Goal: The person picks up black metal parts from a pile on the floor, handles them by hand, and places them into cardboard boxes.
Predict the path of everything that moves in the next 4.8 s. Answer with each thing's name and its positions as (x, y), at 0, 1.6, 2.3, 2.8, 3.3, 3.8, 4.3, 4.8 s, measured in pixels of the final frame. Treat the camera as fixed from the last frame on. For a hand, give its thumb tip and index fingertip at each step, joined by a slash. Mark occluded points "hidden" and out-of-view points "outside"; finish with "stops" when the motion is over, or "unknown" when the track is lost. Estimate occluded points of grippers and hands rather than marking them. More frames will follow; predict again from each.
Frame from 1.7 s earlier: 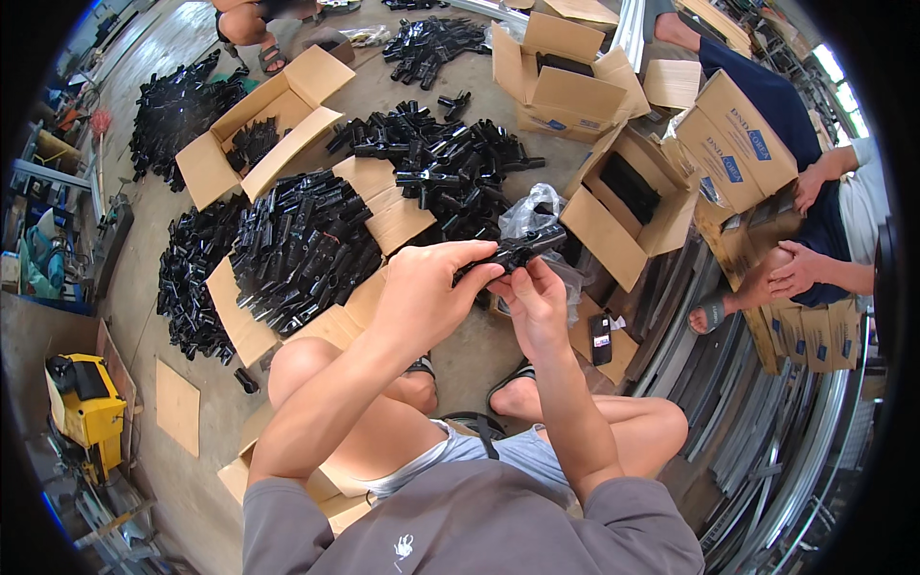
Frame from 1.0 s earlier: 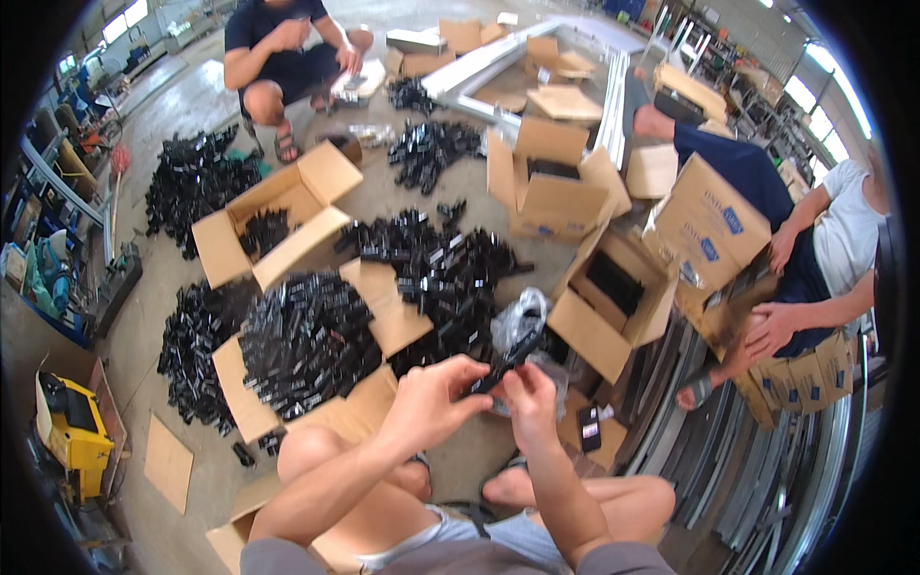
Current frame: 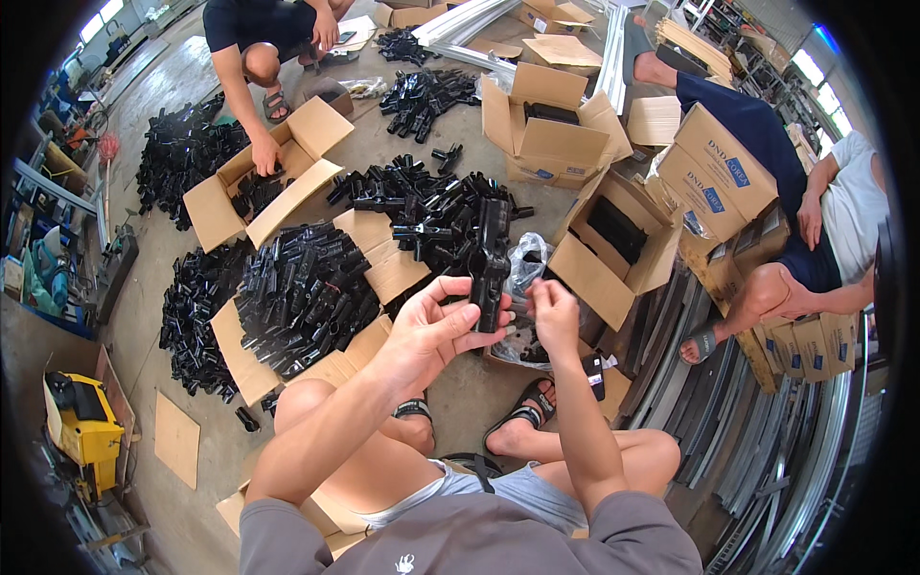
black metal pipe clamp joint: (490, 266) (351, 423) hidden hidden hidden hidden (324, 257) (609, 202)
left hand: (475, 305)/(480, 287) (359, 444)/(350, 438) (304, 483)/(298, 476) (279, 468)/(280, 459) (288, 439)/(301, 430) (270, 437)/(281, 426) (327, 337)/(313, 291) (592, 262)/(578, 221)
right hand: (538, 288)/(529, 298) (505, 382)/(516, 386) (473, 372)/(480, 379) (406, 460)/(414, 458) (410, 451)/(413, 448) (424, 433)/(424, 429) (571, 366)/(563, 330) (619, 250)/(625, 232)

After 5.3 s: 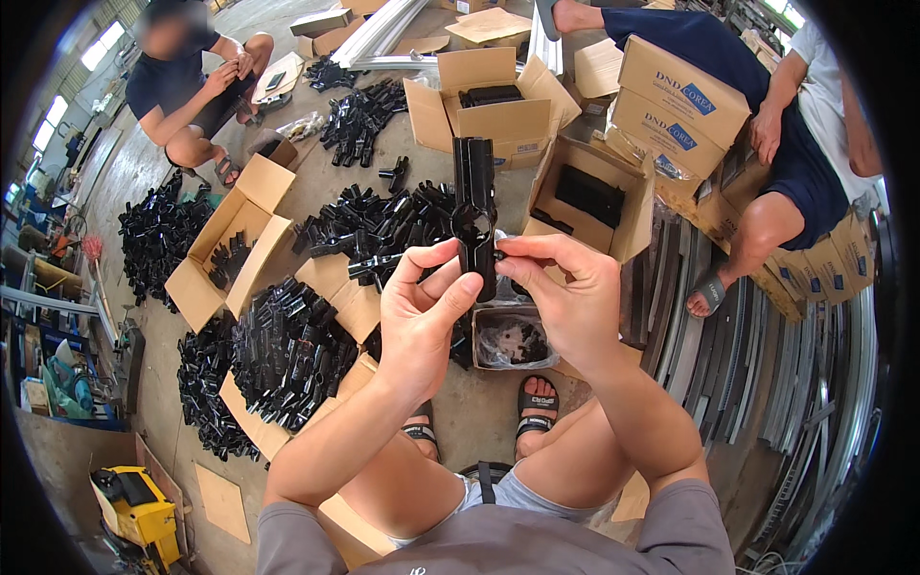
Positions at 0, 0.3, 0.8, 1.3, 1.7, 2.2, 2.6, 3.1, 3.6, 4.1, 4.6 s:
black metal pipe clamp joint: (474, 220) (473, 224) (473, 236) (475, 240) (473, 239) (477, 242) (479, 245) (478, 246) (474, 250) (486, 252) (430, 251)
left hand: (471, 280)/(455, 248) (470, 283)/(453, 252) (470, 297)/(452, 260) (470, 300)/(455, 265) (472, 299)/(453, 263) (472, 300)/(455, 266) (470, 301)/(454, 272) (476, 301)/(458, 270) (471, 302)/(459, 274) (483, 308)/(469, 276) (453, 293)/(435, 239)
right hand: (505, 263)/(505, 244) (504, 263)/(504, 247) (499, 268)/(507, 266) (496, 277)/(514, 279) (496, 276)/(512, 273) (496, 266)/(508, 261) (493, 271)/(508, 268) (500, 279)/(511, 277) (496, 288)/(507, 276) (506, 278)/(518, 286) (555, 243)/(548, 289)

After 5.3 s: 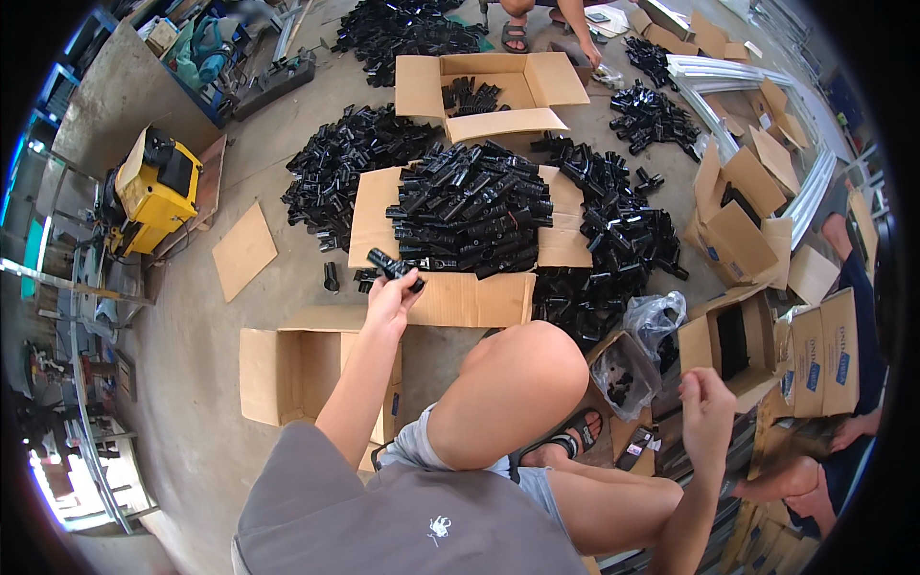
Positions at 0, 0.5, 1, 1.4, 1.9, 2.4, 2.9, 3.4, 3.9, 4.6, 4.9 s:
black metal pipe clamp joint: (395, 270) (416, 228) hidden hidden hidden hidden hidden hidden hidden hidden hidden
black metal clamp half: (719, 333) (719, 333) (719, 333) (719, 333) (711, 330) (697, 327) (688, 333) (688, 331) (688, 336) (561, 398) (540, 393)
left hand: (414, 272)/(405, 270) (429, 233)/(416, 231) (406, 230)/(416, 238) (652, 327)/(665, 291) (632, 358)/(652, 333) (642, 328)/(654, 302) (641, 325)/(652, 301) (639, 332)/(654, 307) (639, 337)/(654, 310) (606, 372)/(642, 330) (578, 369)/(619, 330)
right hand: (693, 376)/(688, 381) (667, 409)/(667, 406) (695, 405)/(691, 414) (693, 393)/(694, 392) (704, 351)/(711, 350) (684, 340)/(696, 333) (686, 336)/(689, 337) (687, 342)/(689, 334) (685, 341)/(684, 343) (567, 406)/(575, 401) (549, 401)/(551, 398)

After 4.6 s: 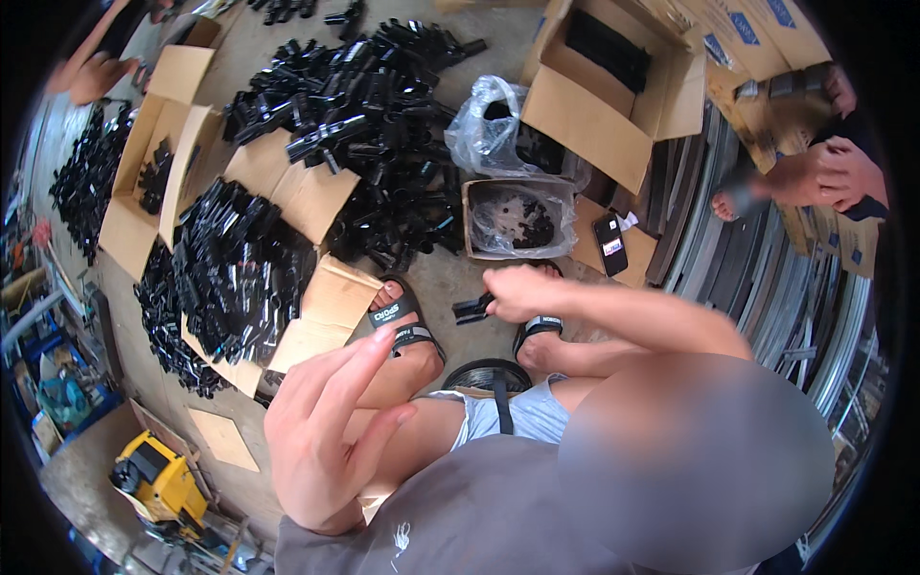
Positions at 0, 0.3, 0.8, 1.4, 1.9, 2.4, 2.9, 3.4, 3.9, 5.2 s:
stack of nested black clamp halves: (585, 34) (585, 34) (585, 34) (585, 34) (585, 34) (585, 31) (585, 33) (584, 34) (574, 58) (456, 281)
left hand: (405, 412)/(383, 335) (380, 428)/(360, 367) (386, 438)/(378, 371) (401, 294)/(388, 236) (394, 262)/(386, 205) (386, 273)/(383, 205) (380, 273)/(375, 207) (370, 282)/(366, 209) (376, 303)/(366, 230) (386, 441)/(382, 378)
right hand: (492, 309)/(497, 289) (482, 300)/(481, 294) (574, 87)/(579, 94) (628, 65)/(639, 76) (583, 32)/(585, 27) (565, 40)/(571, 37) (586, 34)/(594, 38) (576, 31)/(599, 33) (564, 36)/(585, 48) (475, 281)/(454, 265)

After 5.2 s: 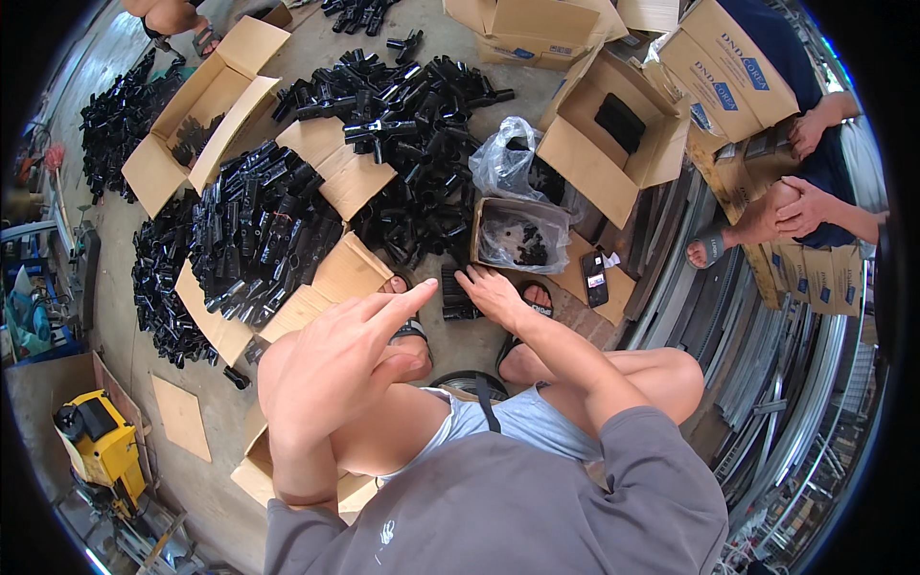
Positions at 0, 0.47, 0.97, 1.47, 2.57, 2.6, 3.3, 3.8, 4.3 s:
stack of nested black clamp halves: (614, 118) (614, 118) (614, 118) (615, 116) (599, 114) (598, 113) (530, 281) (463, 288) (460, 285)
left hand: (409, 358)/(428, 284) (430, 361)/(446, 280) (449, 289)/(462, 222) (446, 235)/(447, 187) (459, 229)/(451, 180) (456, 232)/(451, 182) (418, 350)/(442, 263) (394, 364)/(406, 284) (403, 365)/(426, 282)
right hand: (474, 291)/(459, 272) (539, 166)/(545, 169) (614, 120)/(628, 131) (590, 107)/(626, 121) (587, 109)/(619, 118) (588, 107)/(617, 118) (522, 285)/(517, 256) (479, 304)/(464, 282) (478, 299)/(463, 277)

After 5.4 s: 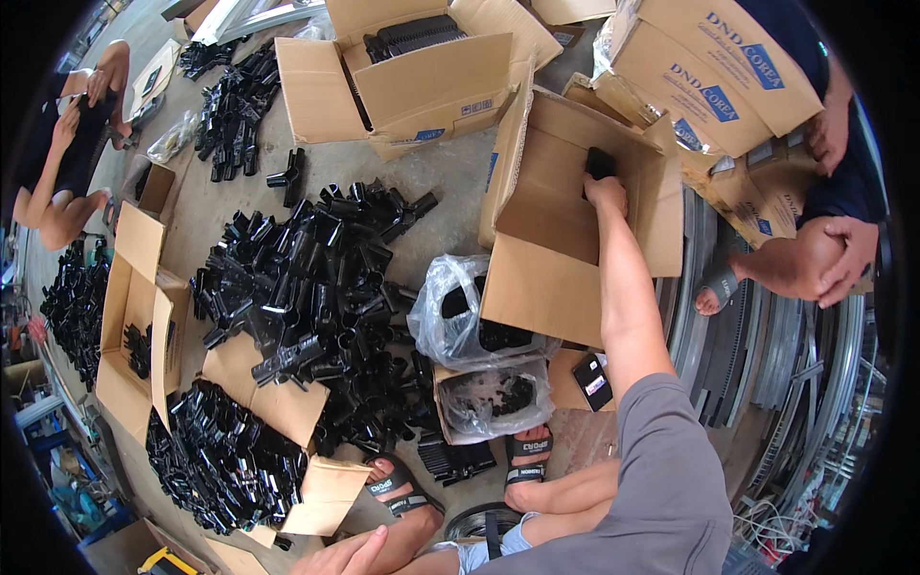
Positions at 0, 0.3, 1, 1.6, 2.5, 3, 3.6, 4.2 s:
short stack of nested black clamp halves: (599, 168) (599, 169) (567, 181) (560, 492) (453, 538) outside hidden hidden
open cardboard box with blue logo: (571, 201) (571, 201) (571, 201) (571, 201) (571, 201) (571, 201) (577, 182) (601, 185)
left hand: outside/(378, 529) (390, 555)/(365, 499) (392, 565)/(364, 509) outside outside outside outside (355, 546)/(330, 545)
right hand: (587, 177)/(614, 183) (585, 170)/(607, 179) (553, 182)/(578, 185) (568, 401)/(576, 366) (466, 461)/(459, 440) (480, 388)/(495, 367) (569, 259)/(572, 230) (613, 268)/(613, 236)

